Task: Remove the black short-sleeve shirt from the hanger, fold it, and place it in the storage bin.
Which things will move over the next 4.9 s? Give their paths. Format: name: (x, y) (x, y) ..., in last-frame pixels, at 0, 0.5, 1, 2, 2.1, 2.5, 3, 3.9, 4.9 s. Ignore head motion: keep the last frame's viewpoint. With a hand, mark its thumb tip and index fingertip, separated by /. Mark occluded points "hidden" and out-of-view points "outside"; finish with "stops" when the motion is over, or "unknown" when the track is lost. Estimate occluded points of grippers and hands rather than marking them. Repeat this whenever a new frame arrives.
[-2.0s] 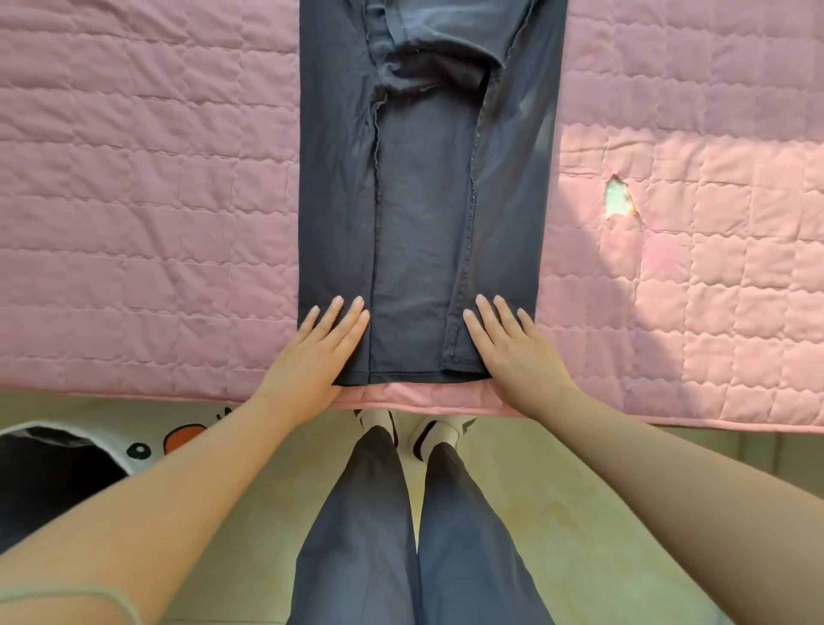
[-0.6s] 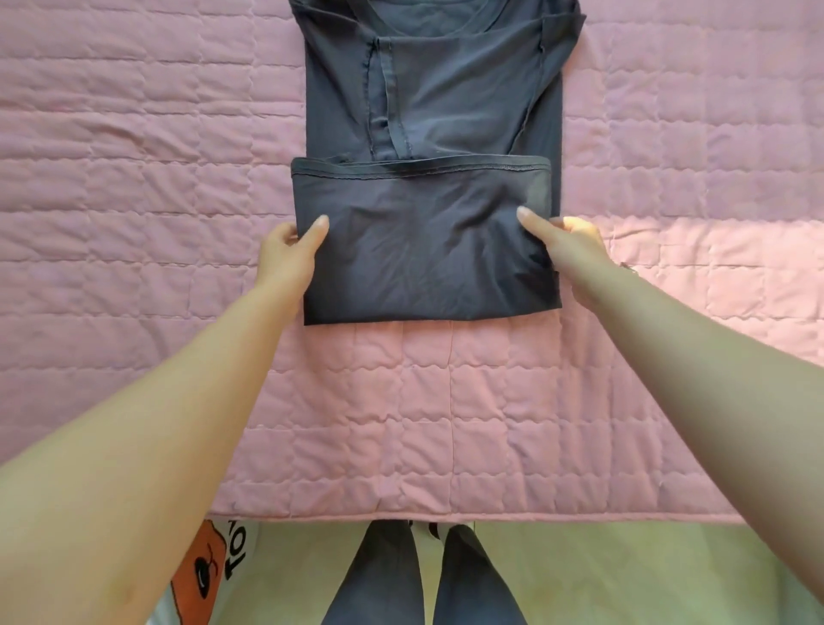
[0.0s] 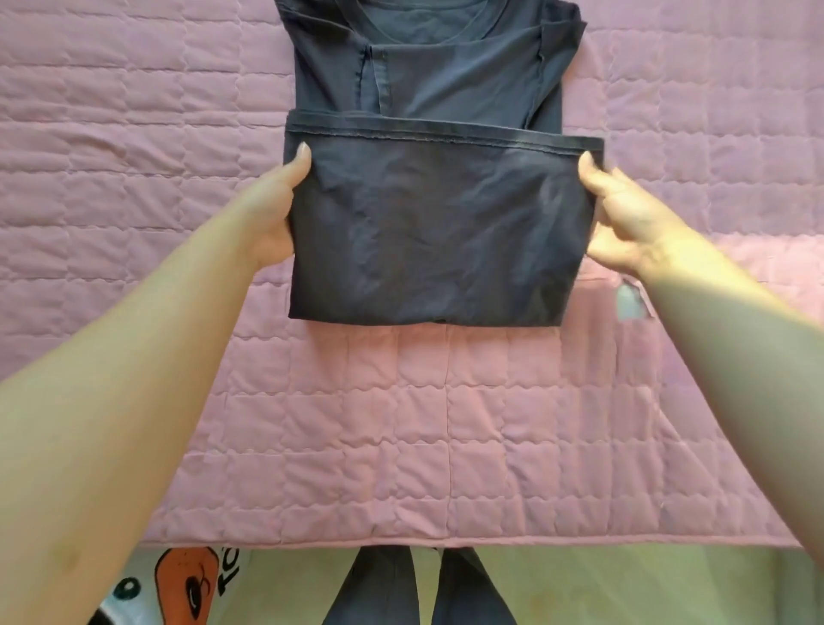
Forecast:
black short-sleeve shirt: (435, 174) (430, 178) (430, 210) (448, 291) (441, 268) (432, 265) (439, 268) outside outside
left hand: (314, 147)/(342, 165) (332, 297)/(302, 293) (312, 331)/(299, 361) (284, 227)/(286, 252) (288, 179)/(331, 206) (408, 300)/(394, 250) (341, 242)/(311, 265) outside outside
right hand: (575, 156)/(557, 158) (539, 297)/(564, 294) (537, 324)/(551, 341) (629, 224)/(629, 244) (610, 186)/(570, 211) (461, 293)/(465, 248) (530, 255)/(561, 270) (209, 552)/(236, 537) (56, 583)/(93, 538)

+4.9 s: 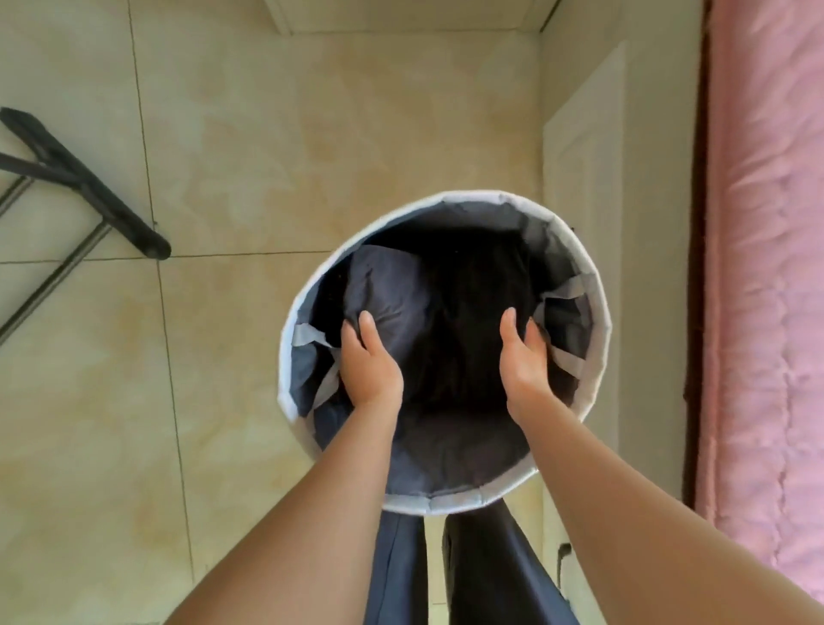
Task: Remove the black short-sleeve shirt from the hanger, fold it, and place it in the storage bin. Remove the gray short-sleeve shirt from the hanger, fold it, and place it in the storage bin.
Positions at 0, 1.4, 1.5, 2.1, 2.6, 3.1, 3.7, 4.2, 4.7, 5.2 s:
black short-sleeve shirt: (431, 329) (422, 307) (422, 307) hidden hidden hidden hidden hidden hidden hidden
left hand: (359, 314)/(338, 315) (400, 348)/(386, 325) (421, 338)/(415, 323) unknown
right hand: (513, 308)/(525, 309) (457, 325)/(459, 315) (447, 316)/(445, 313) unknown

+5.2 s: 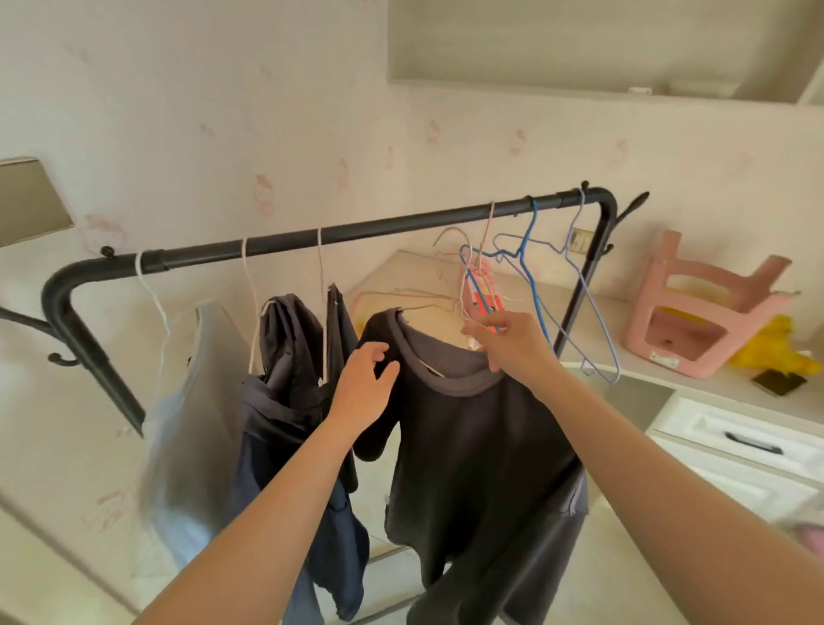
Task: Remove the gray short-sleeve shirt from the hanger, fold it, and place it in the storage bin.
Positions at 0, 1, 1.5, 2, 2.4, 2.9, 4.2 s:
gray short-sleeve shirt with light trim: (483, 470) (541, 548) (501, 485) (454, 518) (384, 529) (374, 501) outside
pale pink wire hanger: (457, 307) (620, 414) (606, 392) (508, 368) (478, 332) (440, 315) (654, 445)
left hand: (395, 359)/(389, 343) (505, 402)/(512, 408) (447, 367)/(453, 373) (431, 393)/(434, 400) (405, 400)/(407, 415) (363, 369)/(365, 390) outside
right hand: (465, 321)/(461, 333) (611, 391)/(605, 420) (628, 379)/(616, 404) (519, 348)/(511, 352) (469, 300)/(461, 300) (416, 299)/(426, 277) outside

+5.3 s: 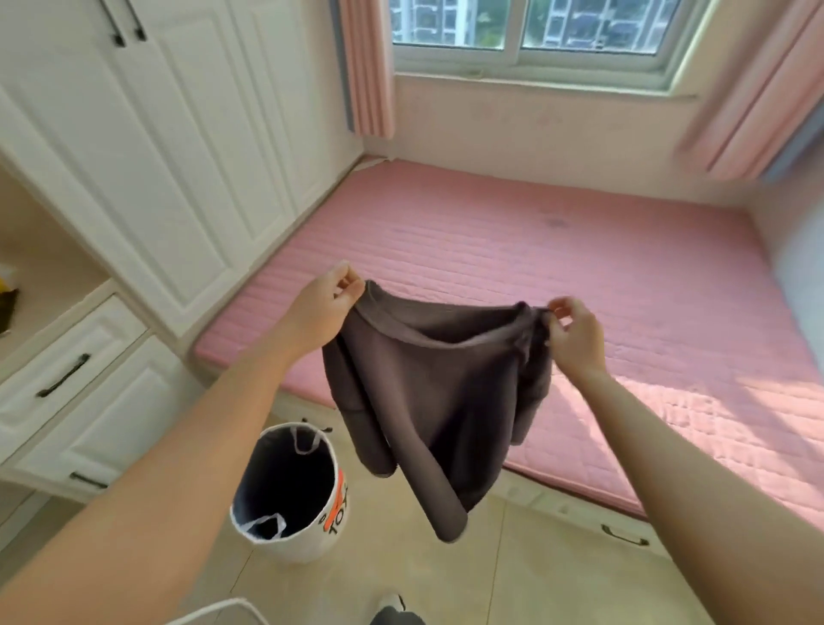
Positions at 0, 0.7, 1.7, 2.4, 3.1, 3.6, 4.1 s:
gray short-sleeve shirt with light trim: (438, 399) (500, 294) (538, 285) (522, 342) (519, 347) (515, 350) (513, 354)
left hand: (361, 282)/(359, 297) (437, 229)/(420, 227) (491, 230)/(493, 226) (497, 322)/(500, 316) (454, 426)/(476, 400) (437, 414)/(448, 401) (448, 414)/(445, 410)
right hand: (550, 320)/(544, 314) (691, 219)/(685, 219) (626, 235)/(623, 236) (551, 334)/(551, 328) (539, 453)/(541, 415) (557, 457)/(554, 431) (578, 454)/(573, 444)

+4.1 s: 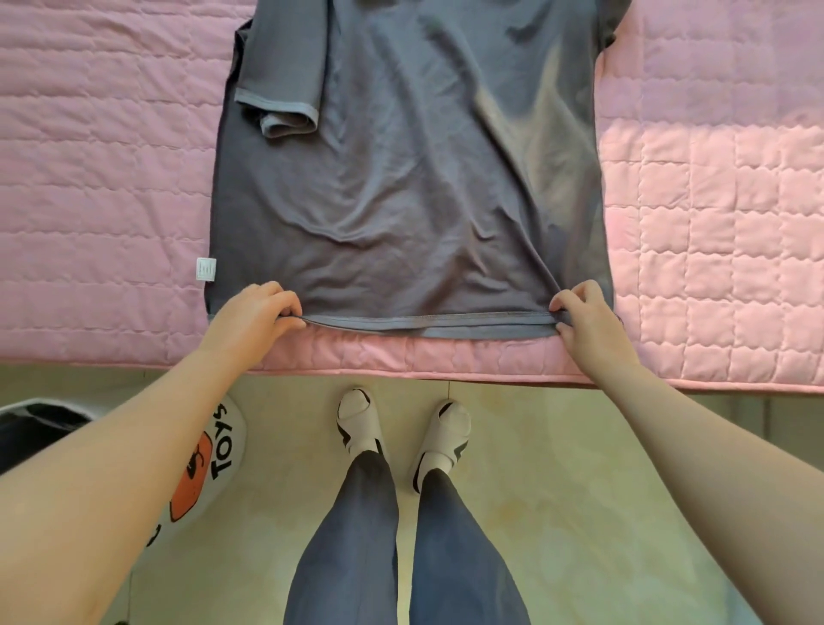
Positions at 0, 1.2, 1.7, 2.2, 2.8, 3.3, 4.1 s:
gray short-sleeve shirt with light trim: (412, 142) (437, 120) (434, 141) (432, 141) (402, 119) (270, 29) (280, 42)
left hand: (300, 326)/(292, 317) (160, 336)/(182, 309) (236, 343)/(247, 311) (276, 185)/(263, 178) (265, 114)/(258, 111) outside outside
right hand: (565, 329)/(556, 312) (680, 330)/(683, 304) (624, 331)/(610, 289) (455, 231)/(440, 236) (307, 74)/(317, 65) (193, 28)/outside (128, 26)/outside

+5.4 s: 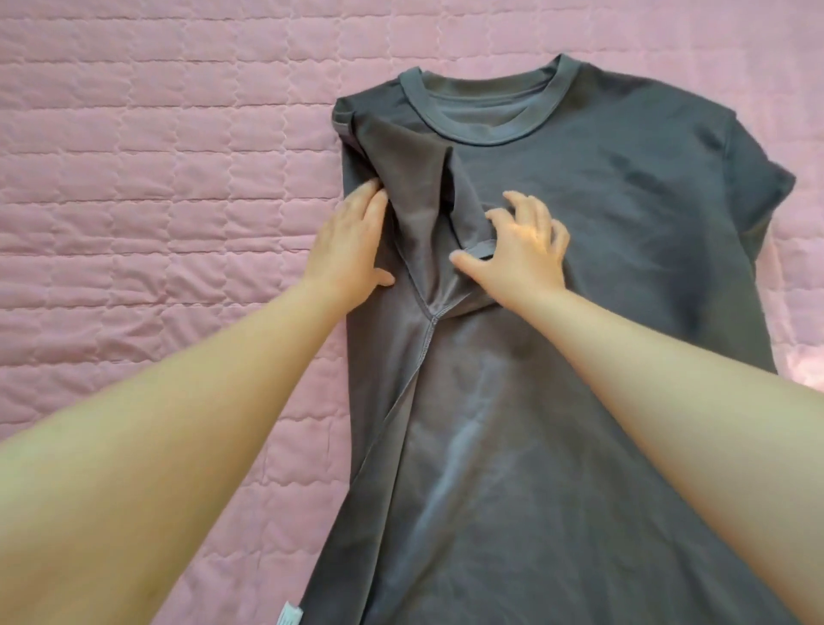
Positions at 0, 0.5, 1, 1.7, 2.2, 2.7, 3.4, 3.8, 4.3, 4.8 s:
gray short-sleeve shirt with light trim: (547, 367) (544, 360) (549, 375) (567, 395) (572, 419) (567, 399) (523, 366) (556, 364) (547, 332) (576, 317)
left hand: (392, 282)/(380, 188) (389, 283)/(397, 147) (389, 343)/(381, 305) outside/(421, 595) outside outside (630, 432)/(601, 361) (657, 332)/(636, 228) (642, 337)/(621, 233) (635, 335)/(619, 231)
right hand: (462, 248)/(485, 218) (535, 222)/(546, 237) (534, 276)/(537, 295) (410, 479)/(434, 469) (447, 623)/(451, 597) outside (768, 329)/(754, 322) (707, 272)/(698, 276) (808, 202)/(790, 202) outside

